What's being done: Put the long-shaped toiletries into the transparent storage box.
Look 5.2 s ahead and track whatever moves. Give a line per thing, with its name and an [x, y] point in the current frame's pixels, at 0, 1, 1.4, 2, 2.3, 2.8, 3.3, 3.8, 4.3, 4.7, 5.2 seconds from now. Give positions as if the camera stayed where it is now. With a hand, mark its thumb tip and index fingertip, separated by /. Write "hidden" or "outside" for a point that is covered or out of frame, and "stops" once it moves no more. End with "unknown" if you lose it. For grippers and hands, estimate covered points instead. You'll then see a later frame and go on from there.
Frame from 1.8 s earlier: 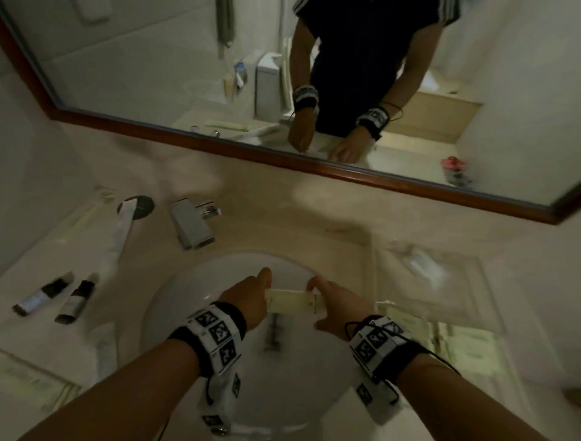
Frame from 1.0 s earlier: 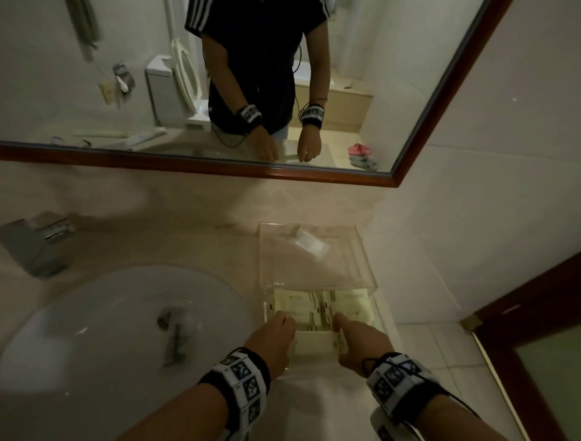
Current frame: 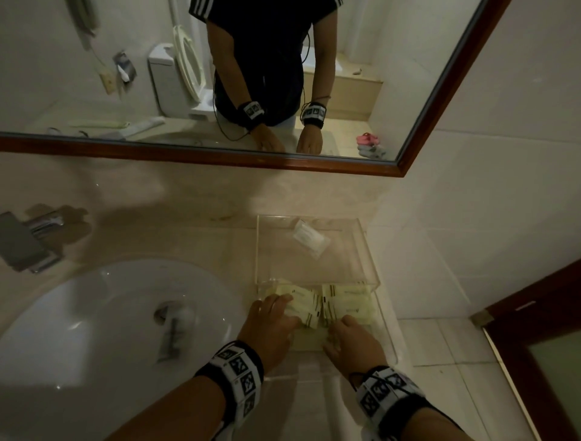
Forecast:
long pale yellow toiletry packet: [310, 340] hidden hidden hidden hidden hidden [339, 334] [339, 334] hidden hidden hidden
long pale yellow toiletry packet: outside outside outside outside outside outside outside [219, 337] [327, 339] [336, 338] [332, 334]
left hand: [289, 335]/[302, 322] [177, 332]/[180, 300] outside outside outside outside outside [183, 346]/[187, 324] [295, 349]/[294, 335] [313, 344]/[312, 335] [303, 338]/[311, 327]
right hand: [323, 340]/[328, 331] [208, 310]/[209, 311] [16, 338]/[19, 342] outside outside outside [46, 353]/[39, 337] [227, 352]/[238, 321] [343, 352]/[343, 324] [356, 348]/[354, 323] [355, 339]/[354, 336]

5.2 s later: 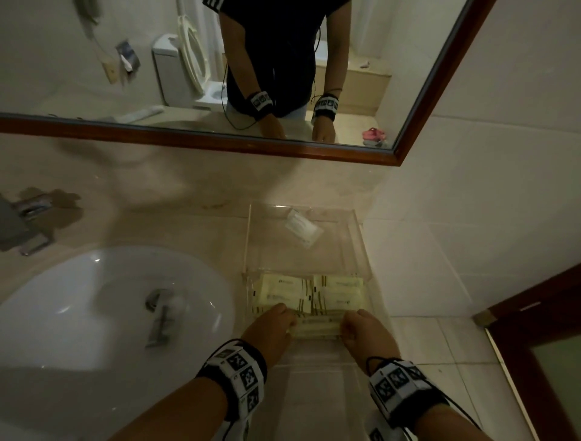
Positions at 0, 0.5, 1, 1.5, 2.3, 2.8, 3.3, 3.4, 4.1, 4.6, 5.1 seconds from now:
long pale yellow toiletry packet: [319, 326] [307, 328] hidden hidden hidden hidden hidden hidden hidden hidden hidden
slim pale yellow toiletry packet: outside outside outside outside outside outside outside outside outside outside [95, 285]
left hand: [289, 328]/[298, 317] [274, 325]/[283, 308] [121, 320]/[128, 307] outside outside outside outside outside outside outside [61, 306]/[41, 294]
right hand: [343, 331]/[341, 328] [330, 323]/[332, 323] [190, 303]/[191, 307] [8, 323]/[12, 328] outside outside outside outside outside outside [136, 272]/[125, 261]

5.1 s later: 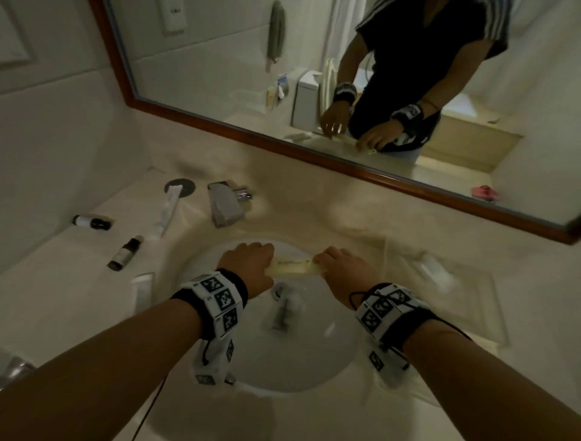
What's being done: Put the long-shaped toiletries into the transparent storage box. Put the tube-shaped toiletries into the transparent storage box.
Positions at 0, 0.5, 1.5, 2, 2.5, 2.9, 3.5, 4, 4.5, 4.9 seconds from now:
slim pale yellow toiletry packet: [294, 268] [404, 321] [423, 355] [428, 361] stops
long wide white sachet: [143, 293] [143, 293] [143, 293] [143, 293] [143, 293] [143, 293] [135, 318] [150, 305] [185, 299] [288, 306]
left hand: [272, 276]/[265, 263] [378, 320]/[375, 308] [386, 352]/[391, 342] [369, 333]/[372, 321] [284, 305]/[285, 293] [175, 296]/[179, 285] [148, 323]/[128, 308] [126, 314]/[135, 298] [143, 301]/[148, 296] [254, 296]/[253, 297]
right hand: [321, 268]/[311, 257] [432, 330]/[416, 311] [454, 378]/[437, 358] [428, 346]/[414, 335] [338, 301]/[326, 299] [234, 289]/[225, 291] [177, 285]/[172, 286] [169, 294]/[164, 291] [229, 290]/[225, 291] [339, 312]/[330, 309]

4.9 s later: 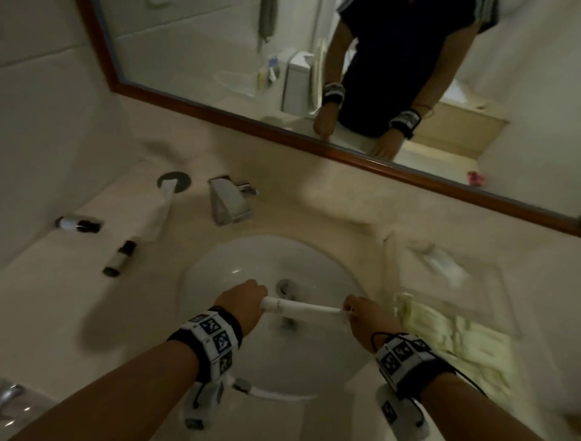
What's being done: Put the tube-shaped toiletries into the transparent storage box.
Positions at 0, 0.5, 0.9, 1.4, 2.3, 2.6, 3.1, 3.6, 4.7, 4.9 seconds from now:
long wide white sachet: [304, 310] [455, 359] [492, 398] [496, 399] [524, 413] stops
narrow white wrapped tube: [160, 209] [160, 209] [160, 209] [160, 209] [160, 209] [160, 209] [160, 209] [164, 201] [179, 235] [180, 244]
left hand: [268, 301]/[266, 301] [390, 335]/[388, 327] [410, 363]/[413, 355] [404, 359]/[402, 356] [327, 296]/[322, 286] [220, 269]/[218, 260] [147, 243]/[145, 234] [147, 238]/[146, 227] [131, 232]/[137, 224] [132, 237]/[140, 231]
right hand: [357, 313]/[346, 310] [481, 362]/[471, 357] [508, 397]/[497, 390] [503, 401]/[491, 388] [407, 308]/[394, 310] [303, 273]/[296, 279] [182, 234]/[181, 225] [177, 222]/[171, 200] [194, 225]/[193, 220] [202, 237]/[199, 233]

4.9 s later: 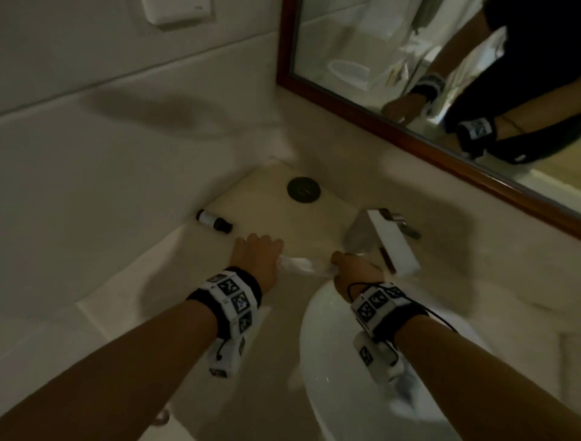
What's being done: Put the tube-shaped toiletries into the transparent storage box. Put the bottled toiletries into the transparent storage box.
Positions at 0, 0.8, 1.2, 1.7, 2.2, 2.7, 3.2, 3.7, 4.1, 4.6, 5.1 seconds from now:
narrow white wrapped tube: [305, 266] outside outside outside outside stops
small dark bottle with white label: [214, 221] [214, 221] [214, 221] [214, 221] [214, 221] [214, 221] [214, 221] [214, 221] [214, 221] [220, 225] [216, 243]
small dark bottle with beige label: [247, 266] [247, 266] [247, 266] [247, 266] [247, 266] [247, 266] [247, 266] [247, 266] [247, 266] [246, 266] [268, 300]
left hand: [272, 257]/[277, 248] outside outside outside outside outside [428, 407]/[425, 383] [278, 324]/[278, 307] [218, 272]/[223, 252] [210, 233]/[224, 207] [211, 249]/[215, 237]
right hand: [341, 274]/[334, 264] outside outside outside outside outside outside/[507, 419] [347, 351]/[342, 335] [260, 297]/[260, 270] [253, 274]/[239, 250] [276, 305]/[268, 289]

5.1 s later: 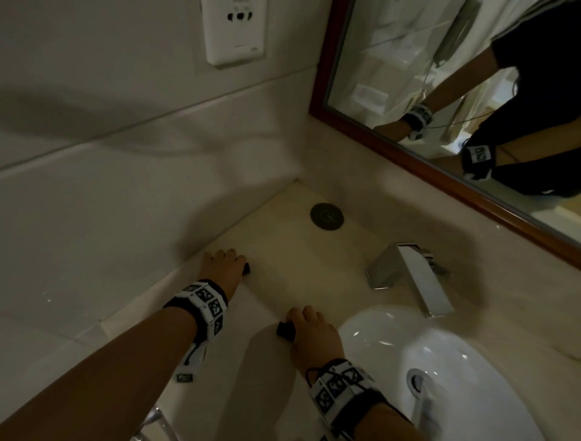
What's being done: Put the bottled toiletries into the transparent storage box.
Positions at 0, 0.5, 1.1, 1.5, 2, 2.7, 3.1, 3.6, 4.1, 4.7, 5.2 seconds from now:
small dark bottle with white label: [240, 267] [350, 345] outside outside outside outside outside outside outside stops
small dark bottle with beige label: [290, 332] [399, 405] outside outside outside outside outside outside outside outside hidden
small dark toiletry in clear wrapper: [427, 411] [427, 411] [427, 411] [427, 411] [427, 411] [427, 411] [427, 411] [427, 411] [427, 411] [427, 411] [419, 427]
left hand: [236, 274]/[239, 262] [364, 358]/[357, 345] outside outside outside outside outside outside outside [415, 394]/[426, 377] [407, 388]/[440, 375]
right hand: [300, 338]/[291, 320] [405, 422]/[404, 407] outside outside outside outside outside outside outside outside [422, 435]/[430, 429]

